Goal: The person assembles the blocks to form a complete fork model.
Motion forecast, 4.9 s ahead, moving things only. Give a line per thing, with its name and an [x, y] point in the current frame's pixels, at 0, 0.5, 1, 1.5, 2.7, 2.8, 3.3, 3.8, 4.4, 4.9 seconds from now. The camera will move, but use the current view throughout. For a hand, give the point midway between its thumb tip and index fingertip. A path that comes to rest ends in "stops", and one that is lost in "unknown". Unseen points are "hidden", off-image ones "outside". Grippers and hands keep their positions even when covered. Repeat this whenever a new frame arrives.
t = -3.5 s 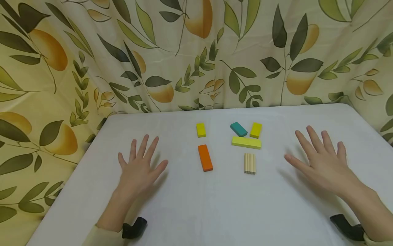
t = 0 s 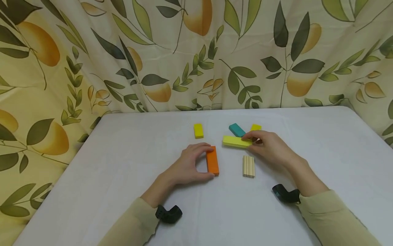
orange block: [212, 161] [225, 164] stops
long yellow block: [238, 142] [231, 143] stops
left hand: [221, 162] [234, 165] [234, 167] [234, 170] [236, 168] [236, 168] [236, 168] [236, 168] [235, 164] [233, 158]
right hand: [252, 144] [245, 145] [244, 146] [244, 146] [243, 147] [243, 148] [243, 148] [244, 148] [249, 142] [254, 138]

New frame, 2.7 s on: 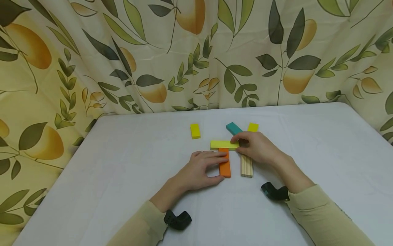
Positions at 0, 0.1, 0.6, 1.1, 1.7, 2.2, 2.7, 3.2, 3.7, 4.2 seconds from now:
left hand: [233, 168] [233, 168] [233, 168] [233, 168] [232, 164] [230, 157] [233, 156] stops
right hand: [240, 147] [241, 147] [241, 147] [241, 147] [247, 142] [251, 137] [256, 132] [257, 132] [253, 144] [250, 161]

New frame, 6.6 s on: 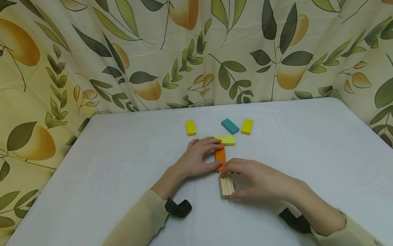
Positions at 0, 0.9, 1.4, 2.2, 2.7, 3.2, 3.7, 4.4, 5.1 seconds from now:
right hand: [232, 188] [234, 190] [234, 190] [232, 188] [231, 186] [231, 186] [231, 186] [230, 187] [241, 157]

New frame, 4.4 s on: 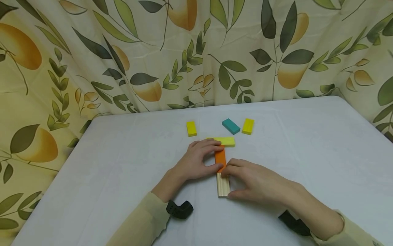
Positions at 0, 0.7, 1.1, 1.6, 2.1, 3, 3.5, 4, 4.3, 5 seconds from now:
short yellow block: [248, 126] [248, 126] [248, 126] [248, 126] [248, 127] [242, 128] [237, 129] [233, 129] stops
teal block: [231, 126] [231, 126] [231, 126] [231, 126] [231, 126] [229, 127] [226, 127] [223, 127] stops
right hand: [231, 188] [241, 157] [246, 135] [250, 127] [255, 128] [249, 130] [244, 131] [240, 132] stops

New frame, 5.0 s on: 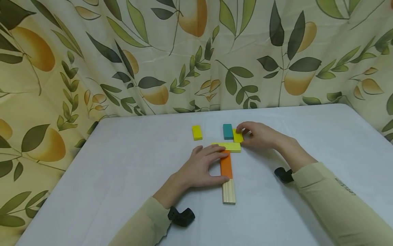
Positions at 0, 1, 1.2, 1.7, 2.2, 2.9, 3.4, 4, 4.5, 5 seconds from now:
right hand: [245, 138] [245, 138] [246, 138] [246, 139] [245, 131] [236, 130] [234, 132] [233, 132] [231, 133] [229, 134]

